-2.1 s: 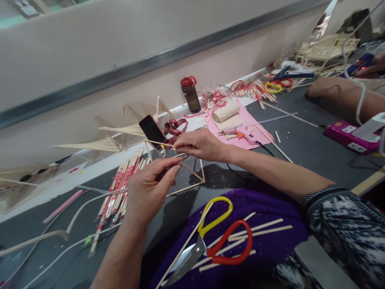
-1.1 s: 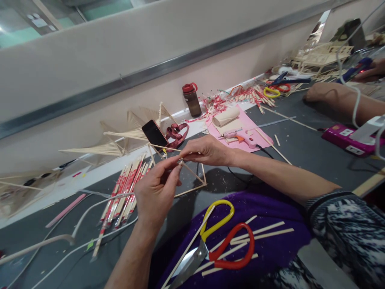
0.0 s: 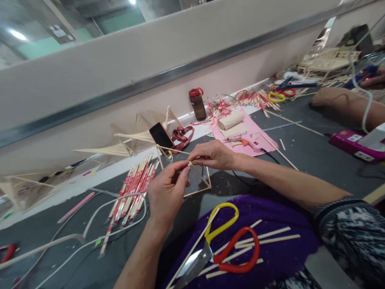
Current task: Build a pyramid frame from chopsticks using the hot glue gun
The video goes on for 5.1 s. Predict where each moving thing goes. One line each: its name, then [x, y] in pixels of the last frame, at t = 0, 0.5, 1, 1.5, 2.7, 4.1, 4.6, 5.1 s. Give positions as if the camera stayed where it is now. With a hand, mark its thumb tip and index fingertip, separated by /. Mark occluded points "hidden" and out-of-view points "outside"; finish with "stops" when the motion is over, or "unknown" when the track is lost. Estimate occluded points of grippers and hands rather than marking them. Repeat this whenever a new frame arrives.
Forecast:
chopstick pyramid frame: [191, 172] [187, 173] [186, 172] [183, 172] [178, 175] stops
left hand: [189, 170]/[189, 163] [189, 171]/[191, 165] [189, 171]/[191, 164] [180, 182]/[182, 174] [179, 182]/[187, 173] [181, 180]/[185, 172] stops
right hand: [192, 164]/[188, 164] [193, 165]/[188, 165] [196, 161]/[191, 159] [206, 154]/[205, 157] [197, 170]/[192, 171] [195, 165]/[190, 165] [244, 129]/[245, 132] [248, 136]/[253, 137]

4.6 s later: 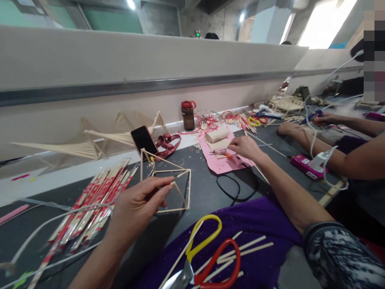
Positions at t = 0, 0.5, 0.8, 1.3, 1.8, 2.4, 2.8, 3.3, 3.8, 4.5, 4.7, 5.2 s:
pink hot glue gun: [232, 154] [232, 149] [232, 145] [228, 132] [224, 133] [216, 135] [210, 150] [193, 148] [194, 151] stops
right hand: [230, 145]/[230, 148] [232, 152]/[236, 153] [233, 146]/[234, 150] [230, 138]/[232, 143] [229, 140]/[224, 140] [223, 150]/[218, 139] [222, 160]/[214, 154] [206, 150]/[205, 154] [205, 152]/[204, 156] stops

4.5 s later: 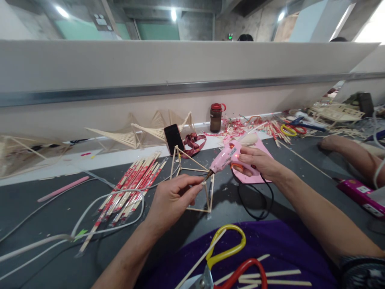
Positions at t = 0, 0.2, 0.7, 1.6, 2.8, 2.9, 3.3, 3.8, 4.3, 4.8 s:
pink hot glue gun: [229, 155] [228, 155] [229, 155] [229, 156] [230, 156] [229, 156] [230, 154] [241, 143] [252, 145] [254, 154]
right hand: [237, 158]/[234, 162] [237, 158]/[233, 162] [238, 158]/[235, 162] [238, 159]/[235, 162] [239, 159]/[236, 163] [239, 159]/[236, 163] [239, 158]/[237, 162] [246, 144]/[243, 149] [256, 140]/[249, 148] [251, 152]/[255, 152]

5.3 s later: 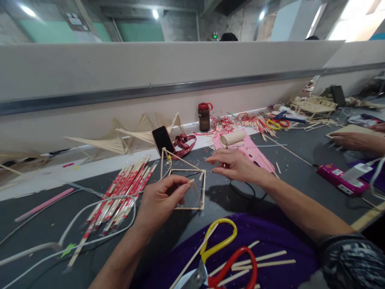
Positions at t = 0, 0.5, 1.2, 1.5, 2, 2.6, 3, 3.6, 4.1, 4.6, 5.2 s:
right hand: [213, 170]/[205, 164] [200, 180]/[193, 179] [196, 182]/[190, 183] [195, 183]/[190, 184] [195, 184]/[190, 185] [194, 185]/[190, 186] [196, 185]/[191, 187] [195, 182]/[189, 182] [195, 183]/[189, 181] [196, 182]/[190, 182] [201, 178]/[192, 173]

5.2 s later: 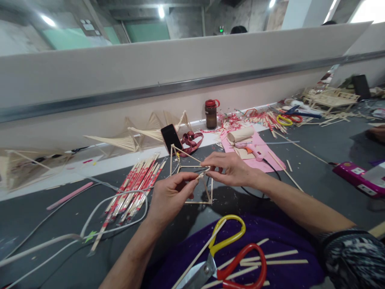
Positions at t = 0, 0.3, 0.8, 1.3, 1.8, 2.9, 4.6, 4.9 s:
left hand: [198, 182]/[199, 179] [193, 182]/[192, 175] [174, 197]/[171, 206] [201, 217]/[198, 228] [204, 220]/[207, 220] [206, 224]/[209, 213] [209, 233]/[211, 222] [211, 232]/[213, 222]
right hand: [210, 173]/[200, 169] [216, 158]/[211, 159] [229, 180]/[227, 184] [211, 188]/[212, 188] [211, 185]/[212, 185] unknown

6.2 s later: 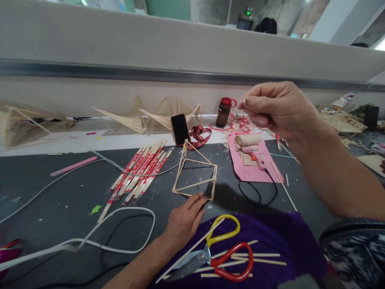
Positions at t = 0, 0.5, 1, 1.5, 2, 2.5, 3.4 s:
right hand: [244, 101]/[247, 106] [320, 35]/[312, 50] [343, 78]/[334, 86] [220, 187]/[211, 179] [219, 191]/[212, 191] [266, 175]/[265, 174] [279, 160]/[280, 157]

